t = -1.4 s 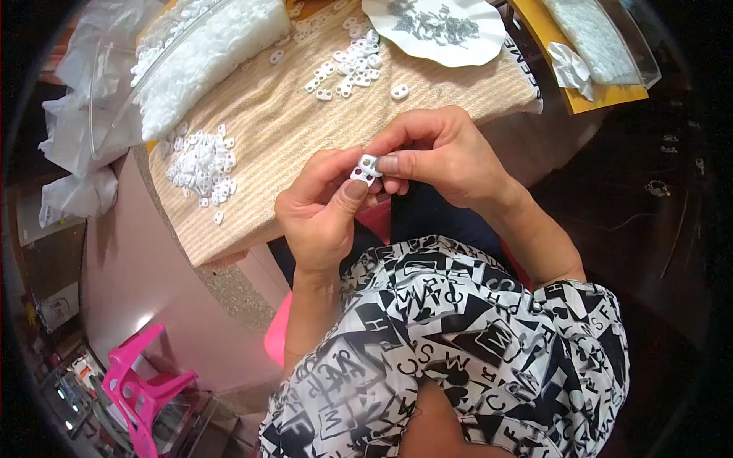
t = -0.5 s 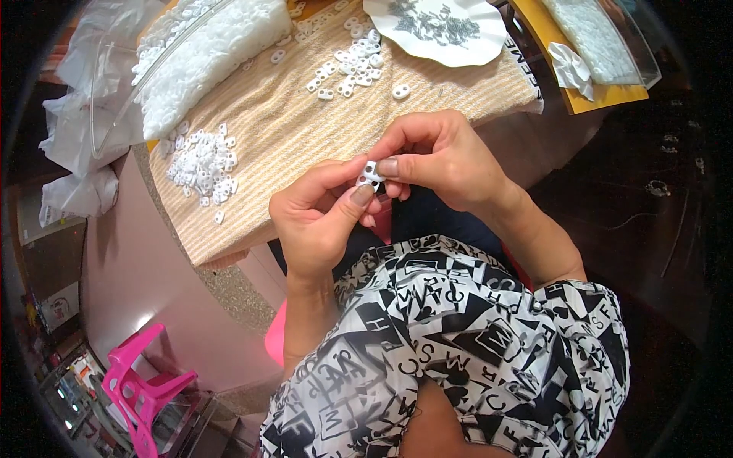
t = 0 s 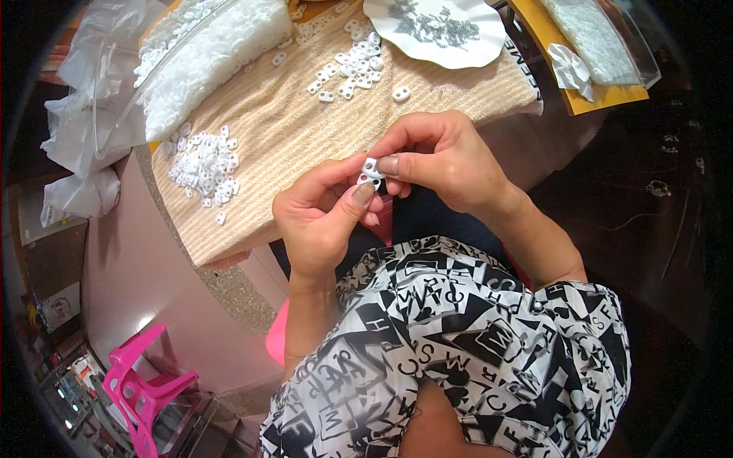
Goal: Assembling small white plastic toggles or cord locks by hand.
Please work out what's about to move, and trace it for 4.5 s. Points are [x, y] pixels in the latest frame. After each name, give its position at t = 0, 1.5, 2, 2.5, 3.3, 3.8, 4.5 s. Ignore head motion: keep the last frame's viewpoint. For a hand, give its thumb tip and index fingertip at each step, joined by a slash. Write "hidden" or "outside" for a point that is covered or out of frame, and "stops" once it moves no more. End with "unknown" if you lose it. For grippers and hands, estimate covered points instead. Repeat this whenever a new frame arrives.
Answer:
white oval cord lock housing: [372, 167] [369, 177] [361, 157] hidden hidden hidden hidden
white two-hole cord lock insert: [369, 181] [367, 183] [358, 166] hidden hidden hidden hidden
left hand: [366, 187]/[364, 159] [371, 182]/[361, 172] [357, 173]/[350, 143] [333, 160]/[323, 139] [304, 126]/[295, 113] [331, 41]/[335, 30] [313, 72]/[313, 71]
right hand: [384, 163]/[374, 159] [376, 177]/[371, 173] [378, 157]/[362, 148] outside [447, 10]/[444, 7] stops

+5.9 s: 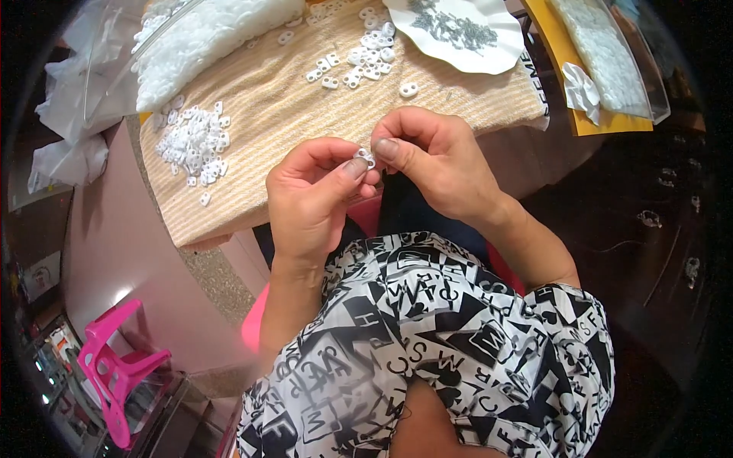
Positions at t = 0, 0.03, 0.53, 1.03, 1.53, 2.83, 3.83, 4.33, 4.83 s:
white two-hole cord lock insert: [365, 158] [365, 158] [369, 163] [347, 149] [326, 136] [347, 149] [367, 162] [370, 162] [371, 166]
white oval cord lock housing: hidden hidden hidden hidden hidden [385, 129] [385, 146] [385, 149] [381, 158]
left hand: [356, 163]/[355, 146] [357, 163]/[355, 147] [364, 166]/[360, 155] [365, 160]/[363, 154] [320, 142]/[315, 126] [337, 156]/[338, 136] [356, 168]/[358, 148] [360, 169]/[363, 150] [364, 171]/[364, 152]
right hand: [380, 142]/[374, 149] [380, 143]/[374, 151] [377, 150]/[380, 158] [371, 149]/[373, 157] [401, 87]/[395, 71] [393, 135]/[376, 119] [399, 152]/[386, 135] [399, 156]/[387, 139] [391, 166]/[382, 151]

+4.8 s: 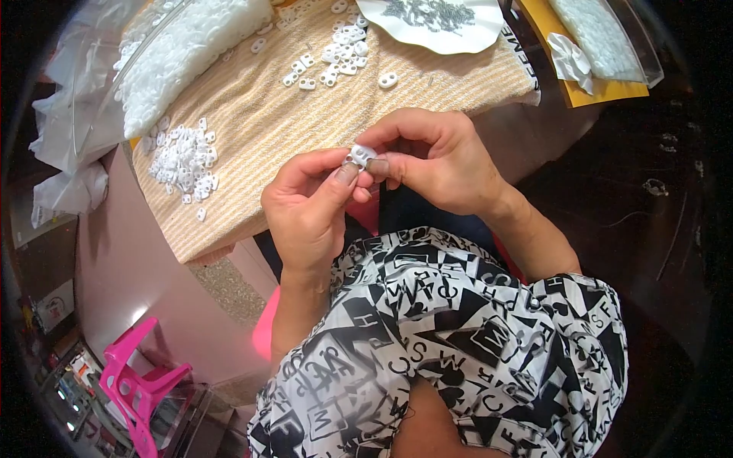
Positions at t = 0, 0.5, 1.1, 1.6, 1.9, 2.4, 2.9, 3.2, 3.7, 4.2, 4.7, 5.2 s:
white two-hole cord lock insert: [355, 164] [354, 166] [355, 177] [357, 179] [356, 174] [355, 178] [363, 185] [360, 183] [361, 178] [352, 165] [348, 167] hidden
white oval cord lock housing: [363, 155] [361, 155] [364, 165] [364, 167] [361, 164] [358, 167] [367, 174] [364, 174] [363, 170] [356, 155] [352, 156] hidden
left hand: [348, 170]/[346, 150] [345, 172]/[343, 153] [360, 189]/[349, 151] [365, 190]/[356, 164] [353, 183]/[343, 169] [356, 184]/[346, 172] [365, 192]/[355, 171] [370, 188]/[357, 173] [370, 181]/[354, 167] [352, 181]/[338, 146] [348, 176]/[337, 146] [339, 181]/[331, 165]
right hand: [374, 161]/[364, 148] [373, 162]/[361, 148] [376, 169]/[362, 158] [377, 171]/[365, 162] [375, 170]/[360, 160] [371, 173]/[360, 162] [377, 179]/[365, 170] [372, 179]/[366, 171] [369, 175]/[361, 170] [371, 165]/[353, 146] [368, 160]/[349, 147] outside

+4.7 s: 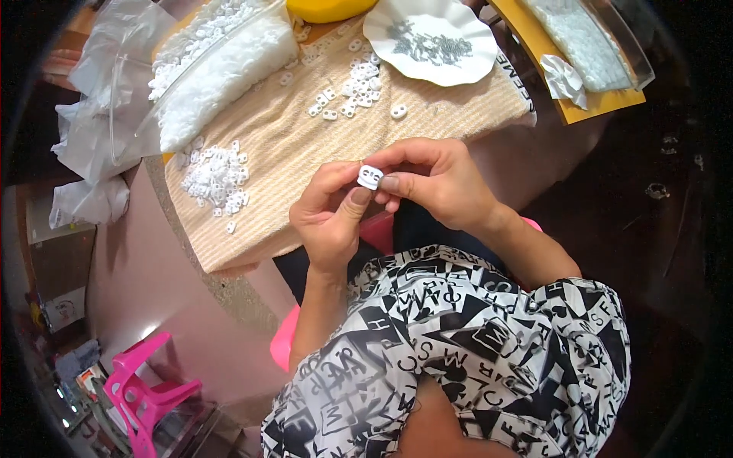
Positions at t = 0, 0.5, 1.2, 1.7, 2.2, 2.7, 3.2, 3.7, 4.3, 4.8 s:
white two-hole cord lock insert: hidden hidden hidden hidden hidden hidden hidden hidden [328, 151] [348, 165]
left hand: [367, 193]/[357, 167] [359, 197]/[352, 183] outside [305, 127]/[303, 110] [326, 69]/[325, 64] [312, 76]/[322, 59] [303, 116]/[304, 106] [301, 124]/[299, 113] [325, 151]/[323, 142] [337, 172]/[338, 155]
right hand: [383, 179]/[367, 167] outside [472, 35]/[470, 23] [455, 50]/[445, 44] [451, 55]/[444, 48] [453, 47]/[447, 43] [443, 44]/[445, 41] [447, 48]/[447, 47] [454, 51]/[447, 51] [441, 70]/[433, 62]

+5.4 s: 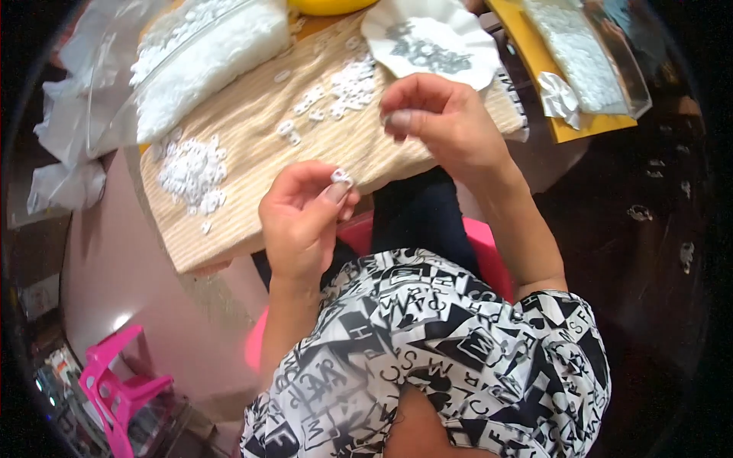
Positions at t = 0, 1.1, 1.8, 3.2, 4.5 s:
left hand: [341, 187]/[334, 169] [334, 184]/[327, 162] [351, 189]/[349, 169] [348, 185]/[344, 174] [353, 190]/[351, 183]
right hand: [402, 110]/[392, 100] [438, 32]/[429, 25] [368, 160]/[360, 165] [364, 166]/[353, 162] [362, 174]/[362, 180]

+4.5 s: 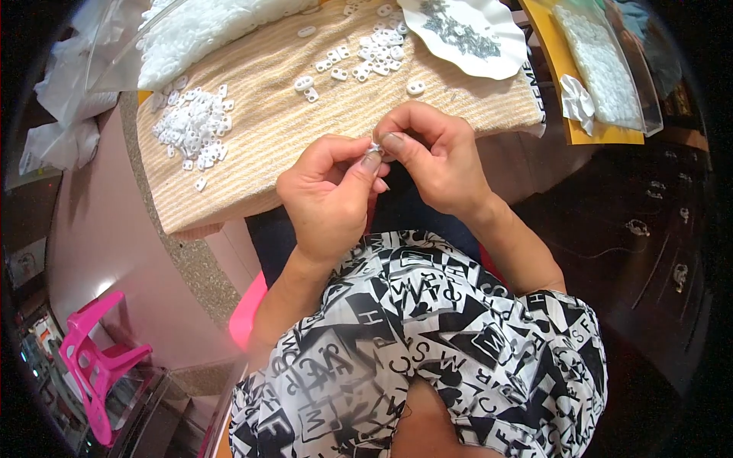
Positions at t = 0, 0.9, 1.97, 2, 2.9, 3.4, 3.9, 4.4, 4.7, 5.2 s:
white two-hole cord lock insert: [376, 149] [374, 146] [338, 127] [336, 125] [306, 122] [357, 143] [348, 140] [349, 133] [353, 137] [357, 139]
white oval cord lock housing: [304, 84] [304, 84] [304, 84] [304, 84] [332, 104] [354, 120] [382, 113] [380, 113] [377, 119] [377, 124]
small metal spring: [377, 143] [378, 138] [342, 119] [339, 117] hidden hidden hidden hidden hidden hidden
left hand: [374, 153]/[373, 145] [372, 152]/[369, 140] [338, 132]/[333, 117] [335, 131]/[330, 115] [300, 135]/[302, 113] [348, 149]/[352, 131] [345, 146]/[344, 128] [344, 141]/[343, 123] [349, 143]/[347, 126] [353, 146]/[351, 129]
right hand: [387, 137]/[386, 143] [393, 132]/[385, 131] [398, 112]/[385, 104] [397, 107]/[385, 99] [313, 86]/[319, 79] [369, 124]/[357, 118] [386, 113]/[380, 115] [388, 119]/[378, 109] [387, 127]/[375, 114] [387, 131]/[375, 120]

